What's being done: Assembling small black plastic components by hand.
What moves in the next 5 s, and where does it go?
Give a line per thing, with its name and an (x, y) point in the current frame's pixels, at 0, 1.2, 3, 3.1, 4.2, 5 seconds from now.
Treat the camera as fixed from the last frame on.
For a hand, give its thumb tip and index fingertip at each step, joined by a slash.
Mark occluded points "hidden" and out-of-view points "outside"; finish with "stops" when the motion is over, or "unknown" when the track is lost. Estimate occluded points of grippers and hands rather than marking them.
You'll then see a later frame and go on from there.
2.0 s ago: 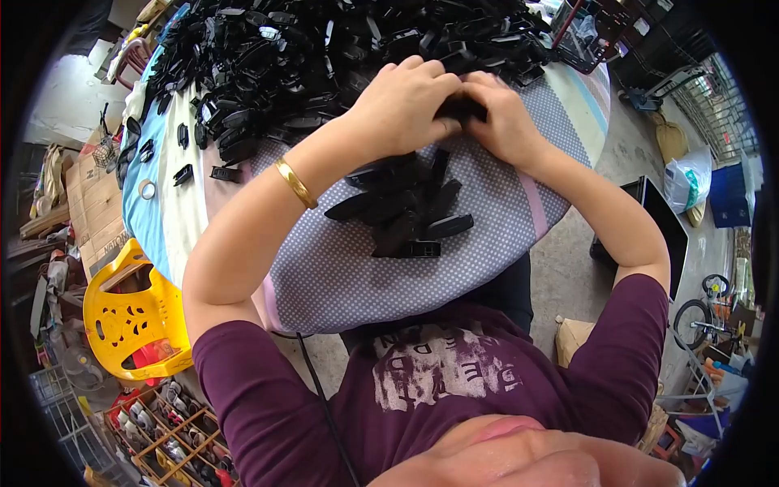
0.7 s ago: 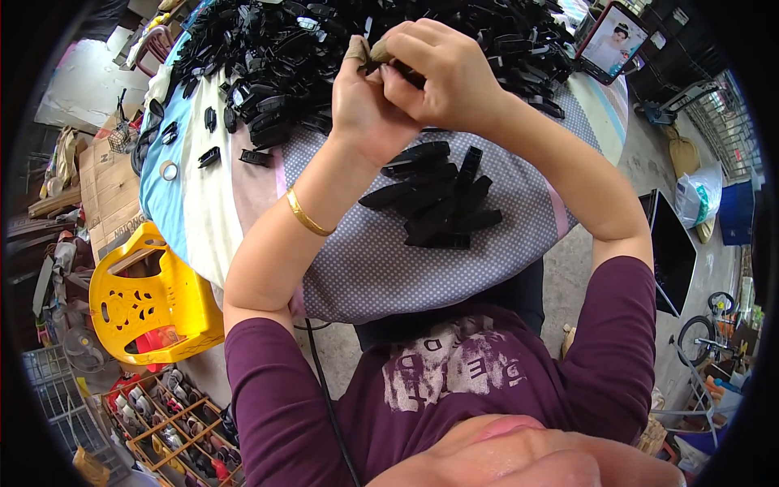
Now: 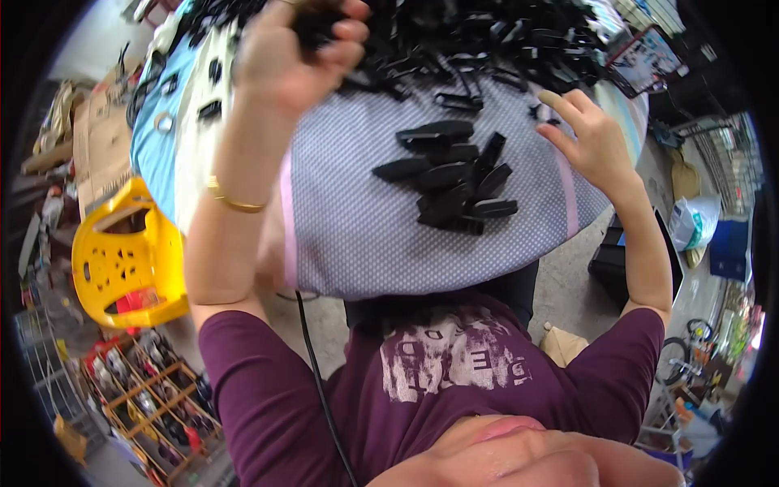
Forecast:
left hand: outside (232, 91)/(243, 64) (417, 75)/(415, 75) (418, 74)/(415, 73) (213, 75)/(233, 64) (155, 169)/(141, 161)
right hand: (549, 127)/(547, 98) (462, 64)/(445, 42) (525, 76)/(526, 62) (525, 78)/(525, 62) (493, 60)/(483, 34) (437, 54)/(417, 43)

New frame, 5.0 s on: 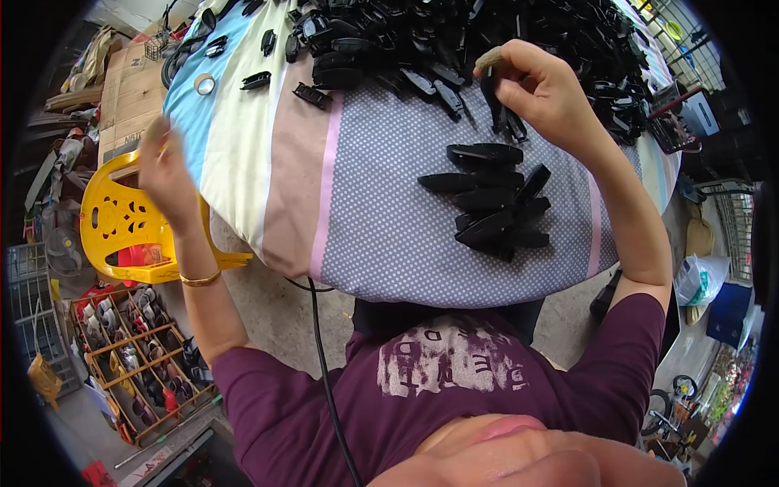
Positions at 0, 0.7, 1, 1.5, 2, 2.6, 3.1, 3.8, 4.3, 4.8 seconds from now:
black plastic clip piece: (491, 88) (513, 70) (507, 76) (508, 81) (506, 101) hidden hidden hidden hidden hidden
black plastic clip piece: hidden (465, 68) (473, 72) (488, 74) (498, 94) hidden hidden hidden hidden hidden
black plastic clip piece: hidden hidden hidden hidden hidden (519, 113) (532, 82) (512, 90) (508, 94) hidden
left hand: (193, 132)/(179, 121) (457, 78)/(457, 60) (486, 87)/(491, 52) (491, 88)/(490, 52) (494, 99)/(513, 63) (489, 135)/(488, 112) (497, 97)/(495, 76) (496, 94)/(494, 62) (492, 91)/(502, 64) (503, 151)/(514, 118)
right hand: (503, 80)/(485, 66) (511, 83)/(502, 48) (511, 91)/(505, 56) (506, 98)/(506, 63) (492, 125)/(490, 103) (532, 114)/(529, 90) (538, 89)/(524, 47) (522, 87)/(503, 75) (499, 113)/(499, 98) (521, 105)/(526, 89)

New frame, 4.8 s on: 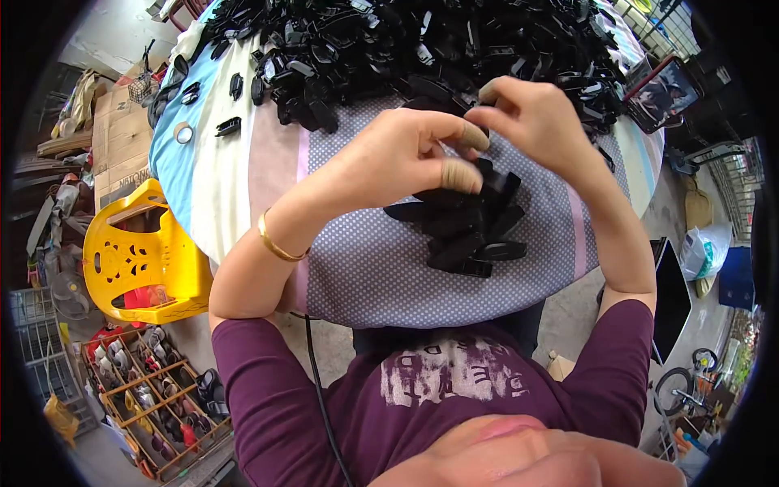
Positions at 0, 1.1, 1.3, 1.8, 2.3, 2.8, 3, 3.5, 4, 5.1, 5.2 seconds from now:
black plastic clip piece: hidden (457, 103) (460, 101) (470, 96) (465, 107) (462, 121) hidden hidden hidden hidden hidden
black plastic clip piece: hidden (436, 98) (437, 96) (443, 87) (452, 98) (455, 116) hidden hidden hidden hidden hidden
black plastic clip piece: hidden hidden hidden hidden hidden hidden hidden hidden (488, 105) (458, 109) (458, 109)
left hand: (464, 167)/(474, 130) (442, 118)/(442, 83) (442, 118)/(443, 84) (448, 108)/(441, 73) (455, 114)/(454, 75) (453, 121)/(461, 89) (446, 150)/(441, 115) (412, 107)/(425, 84) (387, 130)/(397, 104) (438, 119)/(437, 92) (434, 116)/(434, 87)
right hand: (482, 114)/(486, 96) (466, 115)/(460, 85) (468, 119)/(459, 87) (468, 120)/(466, 85) (451, 121)/(465, 93) (443, 145)/(448, 118) (456, 128)/(458, 92) (474, 117)/(475, 95) (508, 112)/(499, 95) (461, 101)/(452, 86) (461, 105)/(451, 86)

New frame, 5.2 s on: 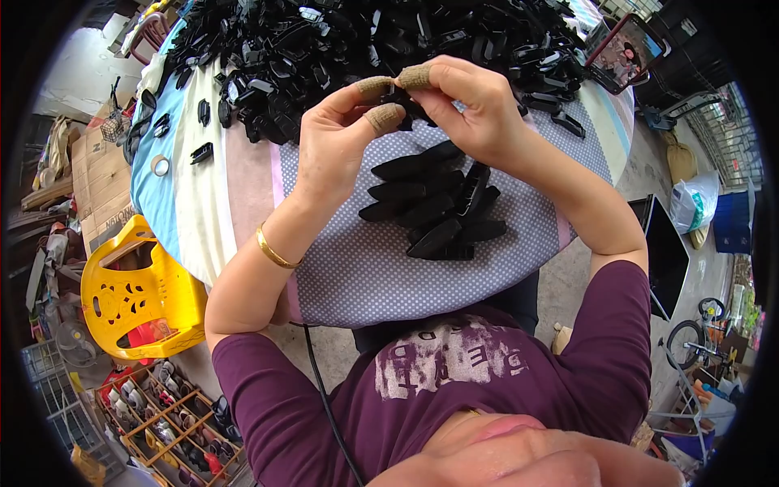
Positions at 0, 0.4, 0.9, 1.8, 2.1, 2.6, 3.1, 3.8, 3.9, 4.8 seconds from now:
black plastic clip piece: (416, 100) (424, 76) (425, 70) (416, 104) (415, 111) (416, 105) (418, 153) (426, 161) (426, 161) hidden
black plastic clip piece: (399, 107) (396, 113) (390, 110) (395, 97) (405, 108) (408, 103) (418, 153) (426, 161) (426, 161) hidden
black plastic clip piece: hidden hidden hidden hidden hidden hidden hidden (384, 92) (384, 93) (402, 106)
black plastic clip piece: hidden hidden hidden hidden hidden hidden hidden (467, 94) (463, 95) (428, 78)
left hand: (393, 111)/(390, 83) (395, 102)/(399, 80) (372, 86)/(389, 88) (404, 109)/(397, 76) (397, 112)/(401, 84) (407, 117)/(410, 85) (434, 173)/(433, 139) (395, 107)/(388, 79) (397, 107)/(390, 80) (401, 106)/(401, 76)
right hand: (418, 95)/(405, 79) (424, 97)/(409, 64) (424, 93)/(413, 57) (411, 119)/(404, 85) (405, 139)/(403, 111) (409, 137)/(404, 107) (456, 66)/(450, 48) (479, 99)/(461, 80) (476, 98)/(457, 79) (446, 97)/(423, 73)

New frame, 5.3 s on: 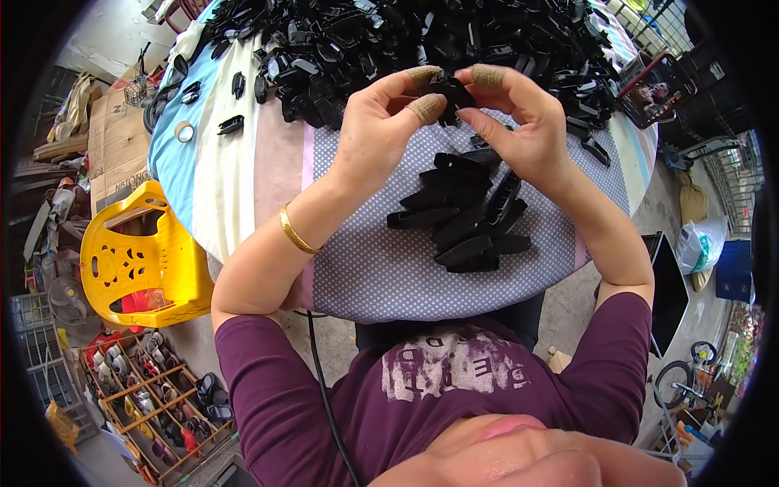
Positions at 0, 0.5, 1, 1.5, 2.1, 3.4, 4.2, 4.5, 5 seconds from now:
black plastic clip piece: (441, 97) (447, 99) (452, 104) (409, 172) (409, 172) hidden hidden hidden hidden
black plastic clip piece: (459, 94) (457, 102) (459, 107) (409, 172) (409, 172) hidden hidden hidden hidden
black plastic clip piece: hidden hidden hidden (485, 132) (464, 105) hidden hidden hidden hidden
black plastic clip piece: hidden hidden hidden hidden hidden (528, 124) (469, 86) (455, 90) (453, 92)
left hand: (438, 103)/(436, 73) (441, 99)/(442, 69) (451, 114)/(455, 83) (441, 107)/(453, 86) (447, 115)/(449, 87) (447, 121)/(451, 103) (431, 97)/(435, 77) (430, 102)/(433, 76) (425, 100)/(430, 69)
right hand: (467, 109)/(463, 78) (457, 117)/(458, 90) (461, 131)/(454, 106) (495, 136)/(485, 118) (469, 122)/(464, 96) (547, 153)/(554, 136) (462, 84)/(451, 55) (463, 72)/(452, 70) (455, 78)/(447, 87)

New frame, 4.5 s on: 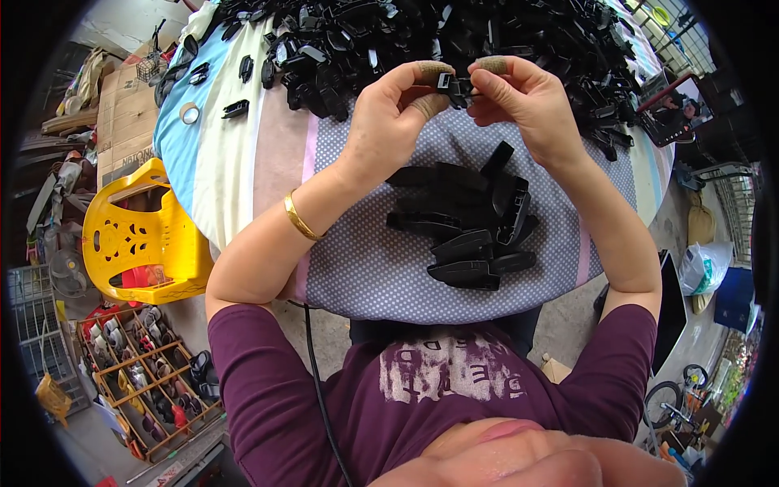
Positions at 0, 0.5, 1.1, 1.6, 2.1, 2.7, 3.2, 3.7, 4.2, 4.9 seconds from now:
black plastic clip piece: hidden hidden hidden (494, 102) (501, 77) (484, 57) (475, 82) (469, 95) hidden hidden
black plastic clip piece: hidden hidden hidden hidden (450, 88) (470, 86) (455, 77) (460, 91) hidden hidden
left hand: (443, 100)/(448, 73) (438, 97)/(446, 65) (440, 87)/(451, 59) (450, 152)/(456, 129) (445, 101)/(444, 80) (463, 97)/(467, 70) (449, 84)/(452, 59) (452, 91)/(462, 67) (441, 129)/(447, 104) (399, 78)/(407, 55)
right hand: (481, 72)/(469, 68) (471, 77)/(463, 85) (460, 110)/(466, 99) (513, 101)/(504, 75) (511, 89)/(488, 41) (509, 64)/(499, 56) (487, 87)/(479, 79) (463, 120)/(465, 98) (447, 107)/(453, 92) (474, 74)/(458, 44)

